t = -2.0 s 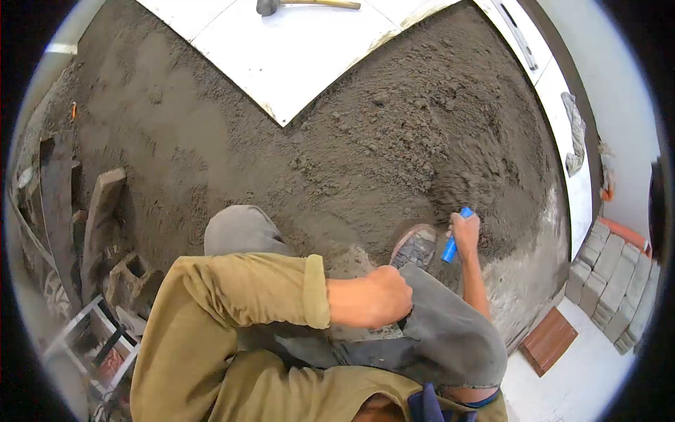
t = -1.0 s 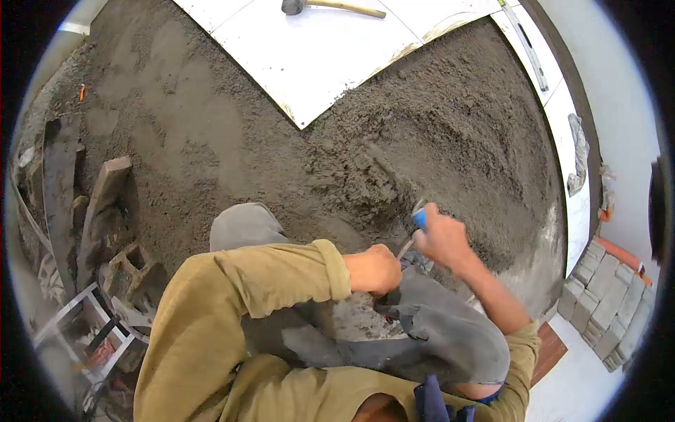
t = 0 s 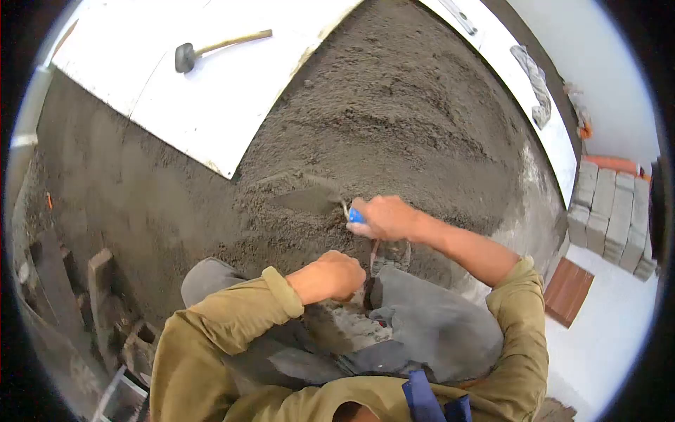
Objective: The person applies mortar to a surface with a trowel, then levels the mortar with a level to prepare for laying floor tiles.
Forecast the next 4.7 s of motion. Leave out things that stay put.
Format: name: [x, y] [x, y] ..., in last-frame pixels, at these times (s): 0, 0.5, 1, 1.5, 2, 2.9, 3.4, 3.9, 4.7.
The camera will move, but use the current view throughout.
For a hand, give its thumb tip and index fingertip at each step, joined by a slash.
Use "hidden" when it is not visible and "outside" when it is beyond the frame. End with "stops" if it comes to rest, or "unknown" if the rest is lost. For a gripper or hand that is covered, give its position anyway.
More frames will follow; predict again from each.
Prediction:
pointed trowel with blue handle: [325, 202] [412, 94] [436, 86] [479, 81] [459, 63] [392, 62] [428, 88] [380, 73] [404, 152]
left hand: [341, 288]/[343, 284] [342, 273]/[344, 268] [338, 256]/[342, 250] [319, 258]/[326, 252] [313, 257]/[318, 245] [329, 254]/[333, 247] [356, 273]/[355, 268] [342, 283]/[344, 275] [345, 300]/[343, 297]
right hand: [353, 229]/[363, 212] [420, 135]/[435, 131] [445, 105]/[458, 105] [478, 92]/[484, 105] [459, 64]/[454, 73] [406, 73]/[415, 82] [433, 100]/[435, 116] [389, 95]/[401, 105] [424, 169]/[431, 172]

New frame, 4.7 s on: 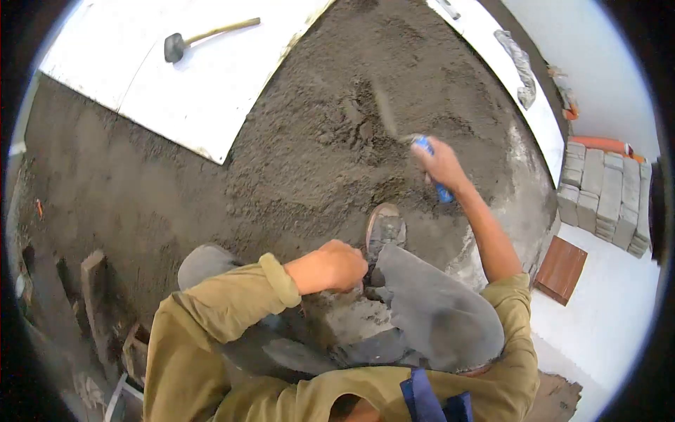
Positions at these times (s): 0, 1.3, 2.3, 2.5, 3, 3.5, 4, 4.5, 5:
pointed trowel with blue handle: [394, 129] [268, 163] [257, 177] [278, 131] [314, 138] [346, 76] [334, 143] [473, 189] [412, 190]
left hand: [346, 278]/[343, 275] [338, 278]/[338, 272] [338, 283]/[338, 277] [336, 287]/[336, 280] [335, 291]/[336, 286] [332, 285]/[331, 281] [342, 298]/[342, 294] [364, 226]/[379, 220] [281, 87]/[286, 74]
right hand: [415, 144]/[421, 148] [300, 174]/[312, 161] [291, 191]/[293, 172] [304, 162]/[311, 147] [331, 180]/[335, 165] [366, 97]/[371, 91] [371, 159]/[372, 147] [471, 204]/[477, 208] [430, 216]/[437, 212]

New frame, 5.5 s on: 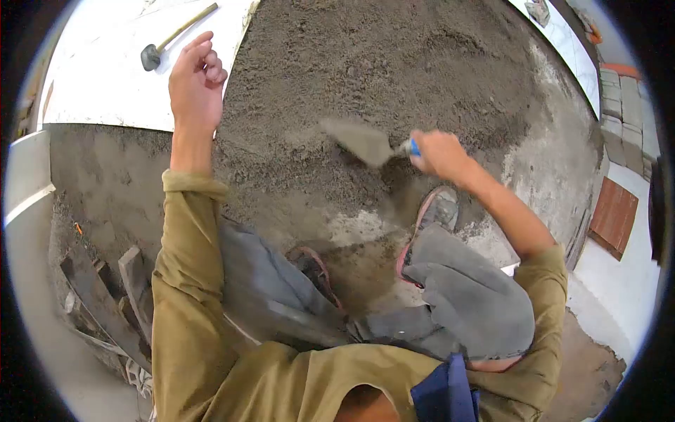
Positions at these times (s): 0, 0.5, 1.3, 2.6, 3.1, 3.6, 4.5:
pointed trowel with blue handle: [372, 148] [419, 74] [385, 42] outside outside outside outside
left hand: [206, 44]/[211, 33] [208, 43]/[216, 32] [168, 56]/[174, 45] [280, 410]/[259, 396] outside [345, 410]/[300, 379] [322, 414]/[271, 392]
right hand: [417, 154]/[422, 143] [437, 103]/[447, 99] [415, 64]/[421, 54] outside [481, 0]/[477, 8] outside outside

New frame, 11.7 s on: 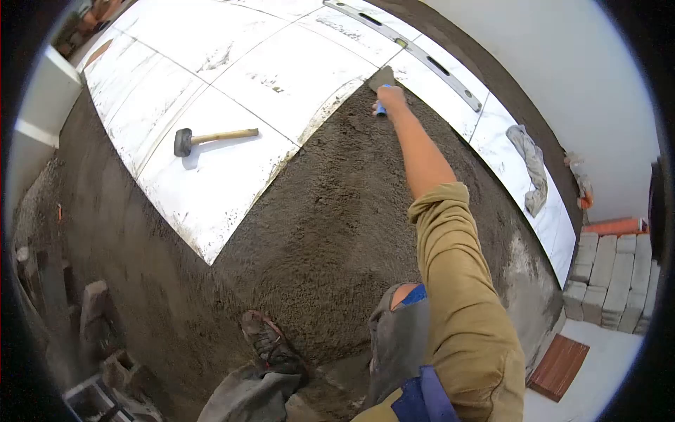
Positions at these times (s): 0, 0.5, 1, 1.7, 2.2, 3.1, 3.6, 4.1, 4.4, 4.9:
pointed trowel with blue handle: hidden hidden hidden [398, 158] [451, 179] [444, 178] [362, 224] [404, 161] [383, 207] [408, 127]

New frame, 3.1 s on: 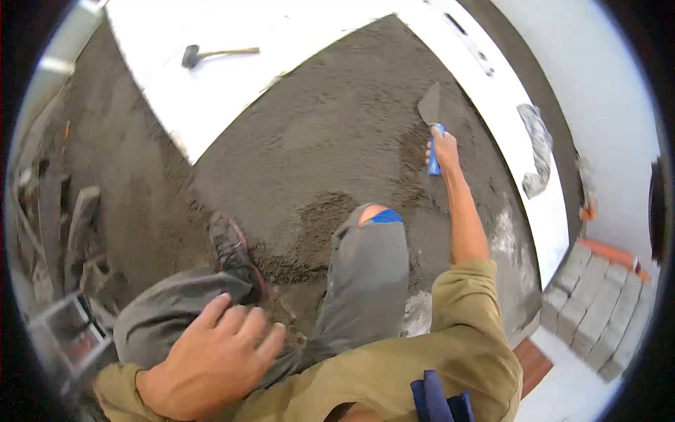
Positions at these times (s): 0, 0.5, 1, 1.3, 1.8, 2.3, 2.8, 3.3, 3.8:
pointed trowel with blue handle: [431, 116] [336, 139] [391, 89] [361, 127] [404, 62] [414, 126] [486, 164] [474, 132] [454, 110]
left hand: [268, 361]/[283, 332] [267, 390]/[271, 363] [274, 372]/[283, 336] [281, 375]/[296, 340] [266, 368]/[284, 335] [259, 354]/[269, 323] [268, 357]/[280, 327] [276, 360]/[287, 329] [274, 352]/[286, 321]
right hand: [431, 129]/[428, 139] [358, 148]/[365, 150] [392, 115]/[399, 108] [390, 146]/[391, 135] [405, 75]/[409, 84] [434, 145]/[438, 135] [478, 175]/[479, 183] [472, 143]/[478, 147] [454, 112]/[448, 118]

